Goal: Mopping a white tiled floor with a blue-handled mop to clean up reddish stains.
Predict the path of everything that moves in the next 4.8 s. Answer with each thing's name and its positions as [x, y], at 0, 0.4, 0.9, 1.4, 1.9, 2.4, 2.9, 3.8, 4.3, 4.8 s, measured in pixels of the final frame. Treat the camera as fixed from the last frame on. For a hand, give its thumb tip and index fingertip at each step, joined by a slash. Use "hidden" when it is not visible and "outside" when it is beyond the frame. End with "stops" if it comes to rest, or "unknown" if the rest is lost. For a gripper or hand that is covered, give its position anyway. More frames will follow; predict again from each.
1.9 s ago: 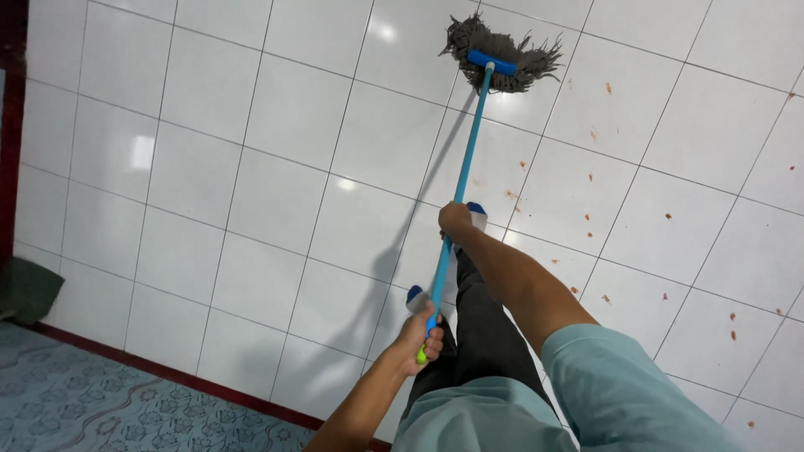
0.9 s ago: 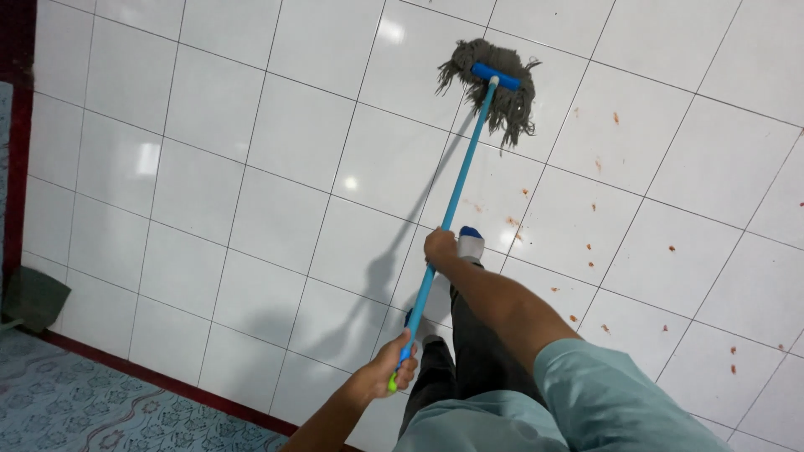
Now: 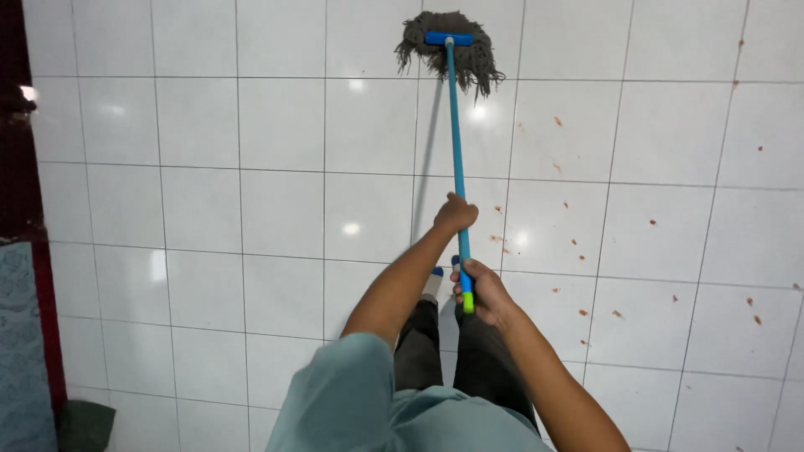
blue-handled string mop: [457, 141] [481, 186] [505, 332] [528, 376] [542, 226] [524, 260] [514, 385] [514, 173] [513, 186] [514, 271]
left hand: [471, 209]/[453, 199] [490, 235]/[477, 224] [521, 399]/[504, 372] outside/[530, 434] [543, 280]/[525, 261] [526, 312]/[513, 298] outside/[528, 415] [529, 236]/[521, 223] [528, 235]/[510, 217] [540, 329]/[513, 290]
right hand: [471, 256]/[456, 260] [499, 317]/[489, 325] outside outside [552, 366]/[540, 371] [530, 413]/[529, 403] outside [545, 313]/[538, 318] [538, 334]/[537, 345] outside

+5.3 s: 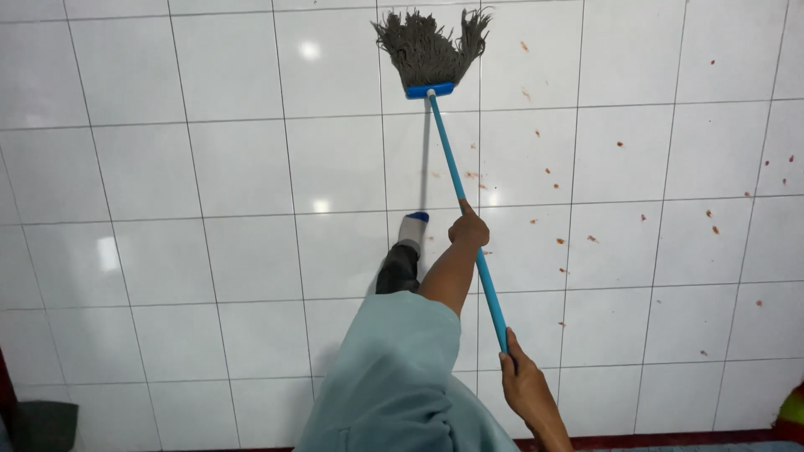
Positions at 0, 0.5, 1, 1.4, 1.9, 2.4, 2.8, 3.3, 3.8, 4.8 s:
blue-handled string mop: [459, 188] [466, 345] [464, 319] [437, 235] [434, 350] [464, 405] [468, 306] [479, 268] [482, 426] [526, 301]
left hand: [477, 235]/[458, 198] [482, 399]/[466, 354] [492, 373]/[469, 335] [456, 276]/[438, 243] [453, 386]/[435, 350] outside/[466, 426] [482, 355]/[467, 319] [485, 295]/[473, 261] outside/[479, 423] [531, 333]/[516, 297]
right hand: [506, 352]/[510, 328] outside outside [479, 400]/[484, 375] outside outside outside [506, 436]/[513, 407] outside outside/[564, 447]

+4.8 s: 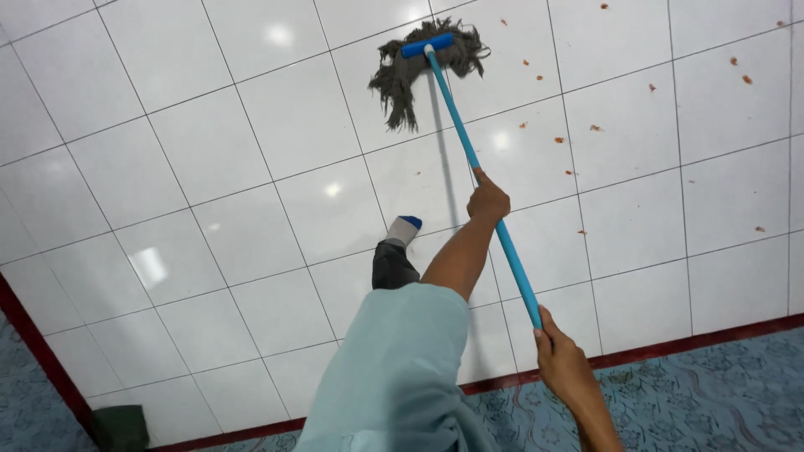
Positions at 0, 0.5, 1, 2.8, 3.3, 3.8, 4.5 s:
blue-handled string mop: [471, 156] [453, 136] [483, 315] [440, 393] [460, 428] [436, 349] [468, 383]
left hand: [496, 201]/[472, 166] [474, 187]/[454, 151] [509, 356]/[485, 317] [472, 422]/[443, 381] outside/[466, 440] [468, 394]/[441, 360] [498, 392]/[469, 362]
right hand: [540, 328]/[541, 305] [507, 311]/[511, 287] outside outside unknown

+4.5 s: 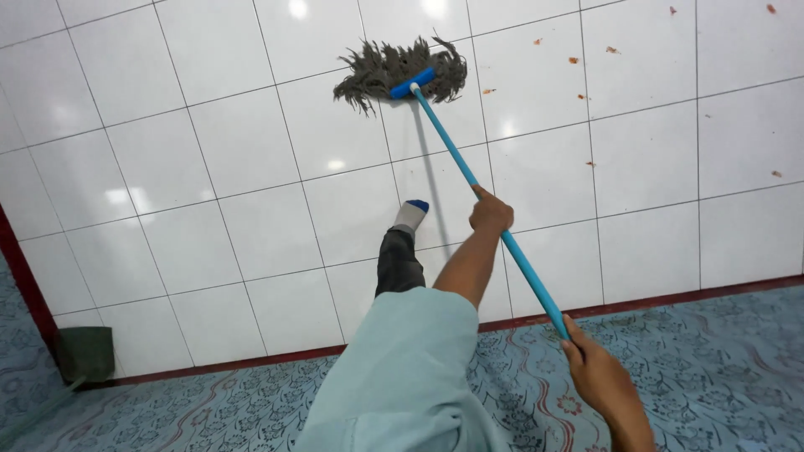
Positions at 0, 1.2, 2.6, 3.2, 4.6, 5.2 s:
blue-handled string mop: [470, 180] [513, 33] [545, 274] [492, 93] [717, 189] [556, 180]
left hand: [502, 211]/[471, 184] [524, 97]/[501, 63] [572, 299]/[538, 263] [516, 130]/[482, 113] [801, 190]/[720, 190] [605, 159]/[558, 177]
right hand: [567, 339]/[568, 315] [570, 186]/[572, 174] outside/[673, 446] [629, 221]/[623, 205] outside outside/[798, 155]

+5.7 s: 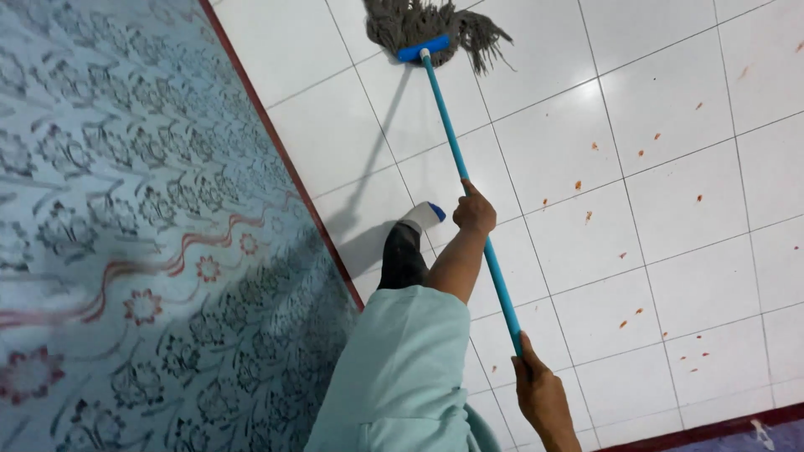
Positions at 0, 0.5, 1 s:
blue-handled string mop: [459, 159] [488, 320] [466, 269]
left hand: [484, 202]/[461, 173] [522, 364]/[494, 331] [508, 307]/[474, 274]
right hand: [518, 354]/[521, 325] outside outside/[601, 435]

